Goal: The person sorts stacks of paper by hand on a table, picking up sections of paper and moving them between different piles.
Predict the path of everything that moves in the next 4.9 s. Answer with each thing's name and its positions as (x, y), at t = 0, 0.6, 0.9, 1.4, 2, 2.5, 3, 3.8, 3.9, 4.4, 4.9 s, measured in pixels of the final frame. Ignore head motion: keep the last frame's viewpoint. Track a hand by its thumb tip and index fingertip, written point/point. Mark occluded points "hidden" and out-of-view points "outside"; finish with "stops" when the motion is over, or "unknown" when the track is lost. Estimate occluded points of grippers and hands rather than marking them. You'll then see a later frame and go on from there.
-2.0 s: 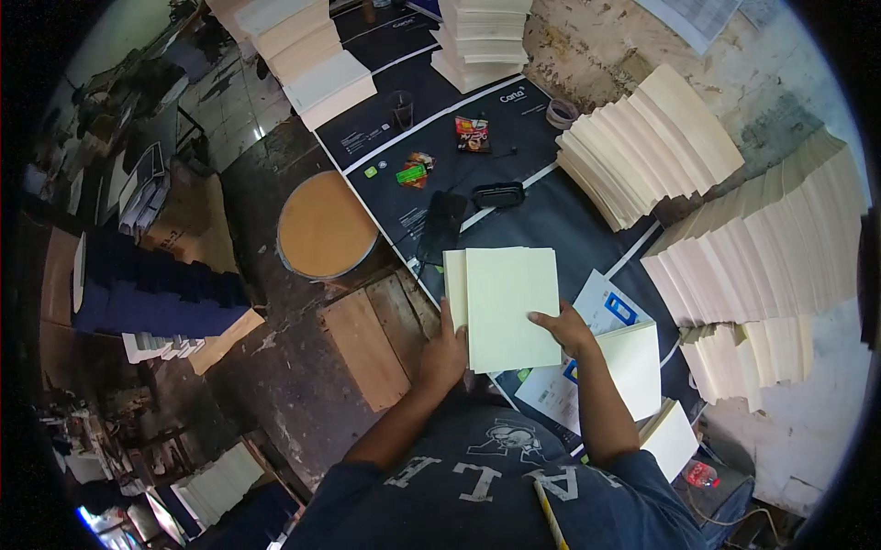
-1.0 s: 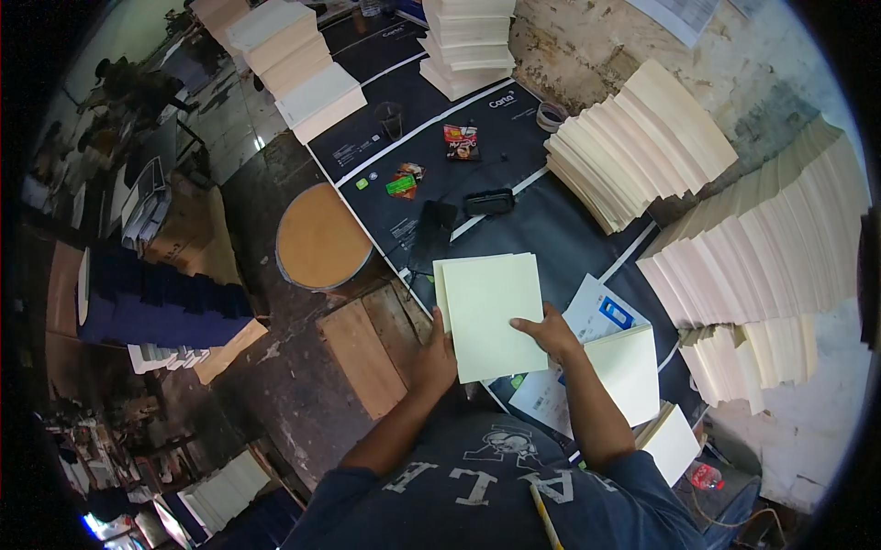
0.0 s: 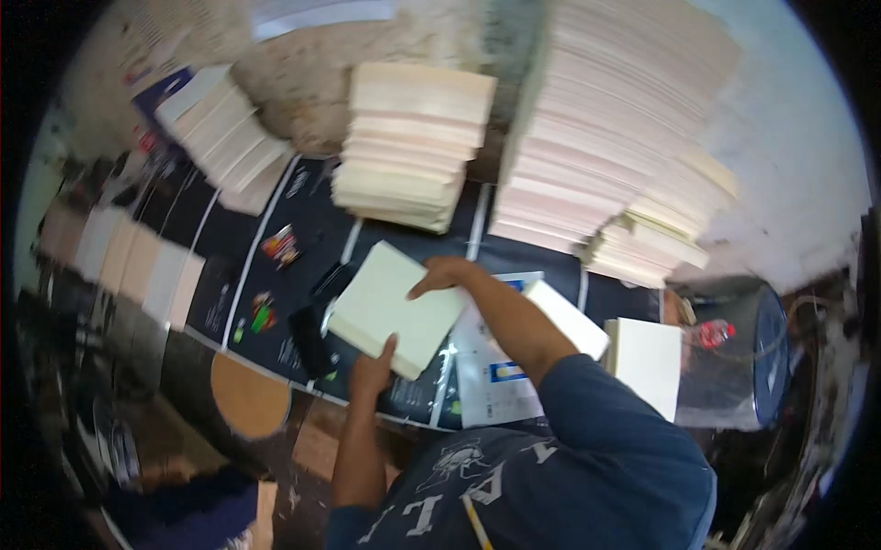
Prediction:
stack of folded cream paper: (394, 308) (433, 304) stops
stack of folded cream paper: (567, 322) (543, 341) (529, 349) (518, 382) (533, 369) (402, 309) (393, 311) (392, 314) (391, 317) (383, 307) (376, 283)
left hand: (399, 336)/(389, 358) (530, 305)/(512, 302) (520, 324)/(517, 316) (492, 399)/(474, 349) (524, 397)/(520, 365) (387, 325)/(376, 328) (378, 330)/(355, 326) (368, 330)/(371, 323) (369, 331)/(371, 324) (359, 303)/(365, 301) (332, 275)/(338, 278)
right hand: (417, 300)/(426, 275) (569, 362)/(577, 361) (565, 366)/(576, 354) (558, 396)/(561, 373) (570, 379)/(565, 351) (415, 296)/(417, 271) (398, 275)/(411, 251) (390, 268)/(397, 270) (390, 270)/(398, 277) (413, 284)/(422, 276) (424, 283)/(444, 266)

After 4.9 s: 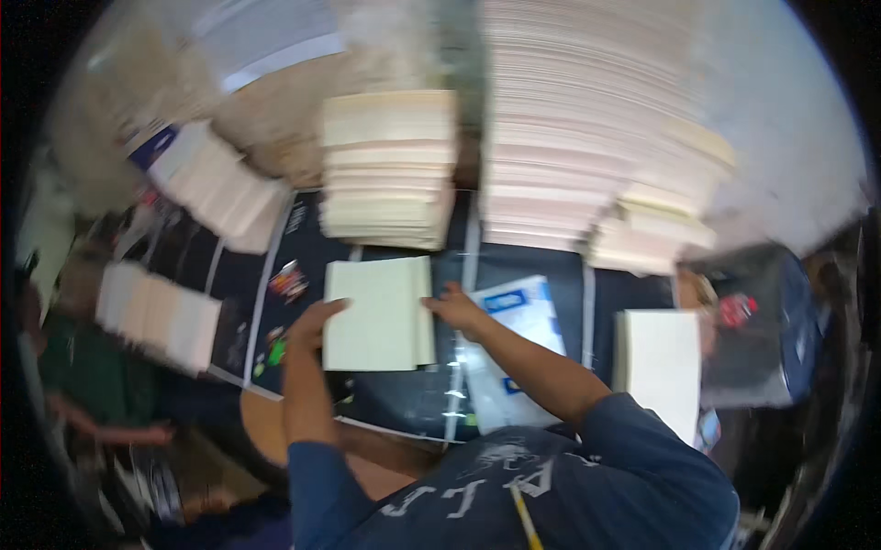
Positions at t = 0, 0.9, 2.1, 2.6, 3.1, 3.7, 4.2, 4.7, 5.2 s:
white and blue printed sheet: (515, 352) (538, 361) (545, 382) (621, 448) stops
sheaf of large cream sheets: (661, 368) (661, 368) (652, 394) (712, 385) (514, 430) (526, 397) (547, 385) (573, 358) (555, 370)
left hand: (333, 312)/(341, 313) (544, 430)/(546, 390) (561, 401)/(566, 379) (590, 372)/(583, 341) (451, 405)/(442, 385) (437, 393)/(426, 375) (446, 367)/(436, 351) (474, 381)/(471, 374) (518, 408)/(510, 387)
right hand: (419, 306)/(439, 285) (605, 407)/(648, 375) (643, 401)/(659, 372) (695, 395)/(693, 377) (567, 407)/(556, 389) (582, 384)/(588, 365) (606, 367)/(613, 350) (595, 377)/(600, 362) (522, 413)/(544, 385)

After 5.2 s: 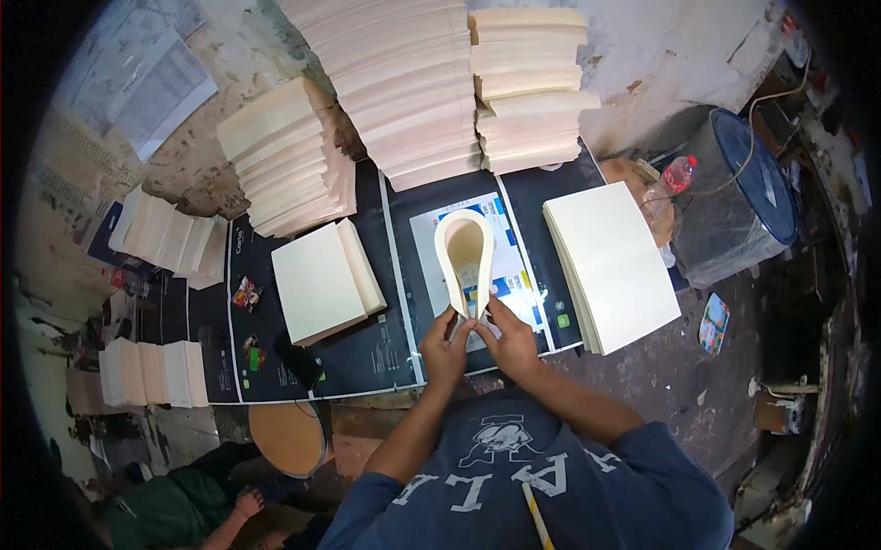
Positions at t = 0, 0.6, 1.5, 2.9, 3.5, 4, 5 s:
sheaf of large cream sheets: (465, 254) (453, 256) (467, 275) (473, 277) (431, 277) (427, 268) (459, 298)
left hand: (471, 323)/(458, 306) (468, 305)/(441, 299) (463, 321)/(451, 308) (471, 316)/(452, 293) (440, 313)/(423, 288) (424, 305)/(423, 257) (453, 306)/(448, 302)
right hand: (476, 327)/(488, 292) (490, 289)/(493, 271) (492, 201)/(465, 237) (510, 192)/(473, 239) (458, 245)/(453, 227) (472, 309)/(483, 251) (460, 317)/(450, 291)

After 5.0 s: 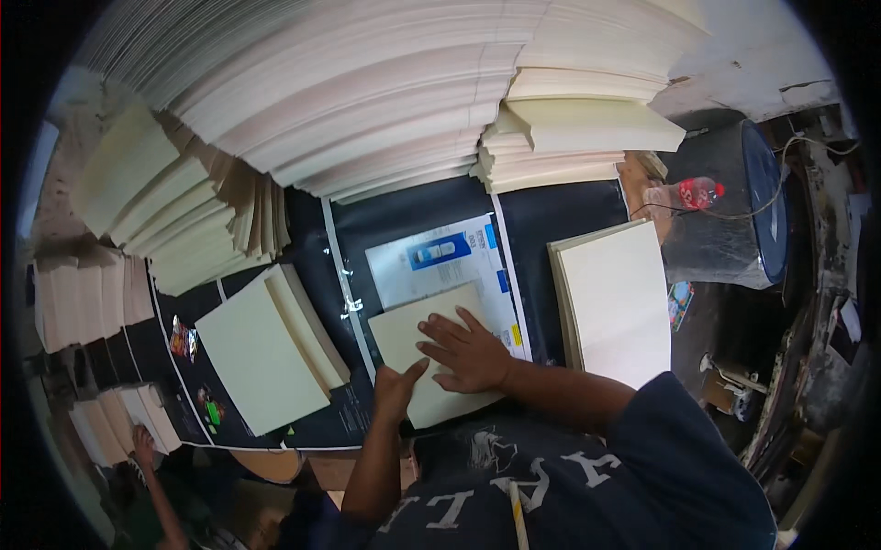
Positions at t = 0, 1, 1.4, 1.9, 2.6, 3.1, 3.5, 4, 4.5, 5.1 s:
sheaf of large cream sheets: (434, 352) (426, 351) (437, 355) (441, 366) (453, 363) (455, 371) (448, 367) (444, 356) (434, 356) (437, 366)
left hand: (427, 364)/(419, 350) (421, 351)/(412, 338) (426, 361)/(416, 344) (430, 384)/(415, 363) (437, 388)/(422, 359) (422, 403)/(395, 365) (429, 414)/(387, 393) (410, 385)/(404, 376) (408, 381)/(393, 370) (403, 368)/(390, 337)
right hand: (437, 381)/(422, 347) (430, 367)/(426, 326) (457, 370)/(479, 318) (482, 390)/(477, 354) (487, 383)/(483, 351) (488, 380)/(483, 350) (485, 380)/(478, 345) (481, 371)/(477, 339) (476, 373)/(475, 345) (472, 399)/(488, 342)

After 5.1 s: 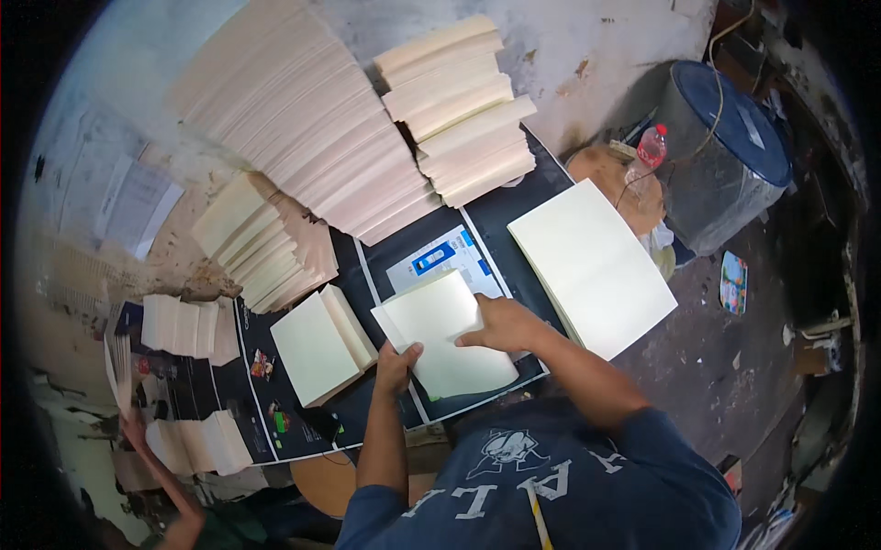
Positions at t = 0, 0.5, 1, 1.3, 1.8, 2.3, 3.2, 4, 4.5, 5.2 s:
sheaf of large cream sheets: (443, 334) (453, 349) (446, 357) (452, 363) (446, 348) (440, 330) (428, 324) (454, 325) stops
left hand: (420, 343)/(413, 326) (434, 357)/(424, 352) (427, 354)/(416, 349) (432, 358)/(421, 353) (431, 356)/(416, 351) (424, 349)/(412, 335) (426, 334)/(411, 308) (465, 331)/(453, 308) (458, 333)/(442, 308) (464, 333)/(443, 310)
right hand: (462, 343)/(478, 306) (438, 351)/(426, 312) (416, 314)/(411, 278) (425, 298)/(423, 272) (461, 364)/(460, 330) (466, 333)/(465, 300) (444, 330)/(449, 294) (482, 321)/(501, 303) (481, 320)/(484, 305) (466, 303)/(476, 301)

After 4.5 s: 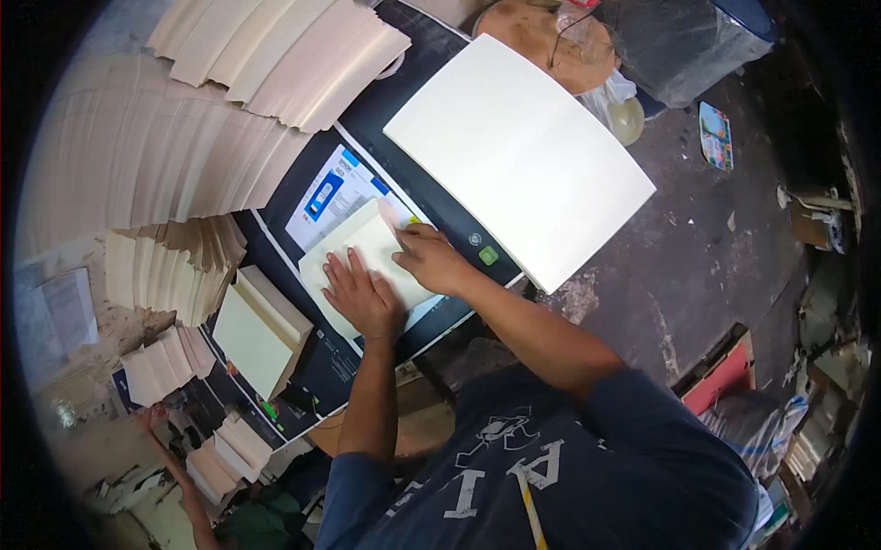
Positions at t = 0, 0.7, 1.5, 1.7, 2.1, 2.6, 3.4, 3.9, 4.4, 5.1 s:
sheaf of large cream sheets: (369, 267) (360, 271) (363, 271) (359, 274) (353, 268) (365, 265) (370, 255) (363, 254) (414, 299) (373, 323)
left hand: (377, 274)/(350, 251) (382, 273)/(351, 253) (400, 276)/(371, 255) (400, 281)/(369, 259) (393, 269)/(361, 249) (397, 278)/(374, 254) (403, 282)/(385, 249) (392, 280)/(376, 250) (402, 296)/(373, 254) (385, 342)/(373, 315)
right hand: (394, 254)/(398, 230) (366, 243)/(383, 231) (388, 238)/(396, 221) (383, 239)/(405, 227) (381, 237)/(372, 215) (395, 364)/(370, 319) (376, 338)/(359, 294) (358, 319)/(351, 287) (460, 351)/(461, 343) (401, 340)/(384, 296)

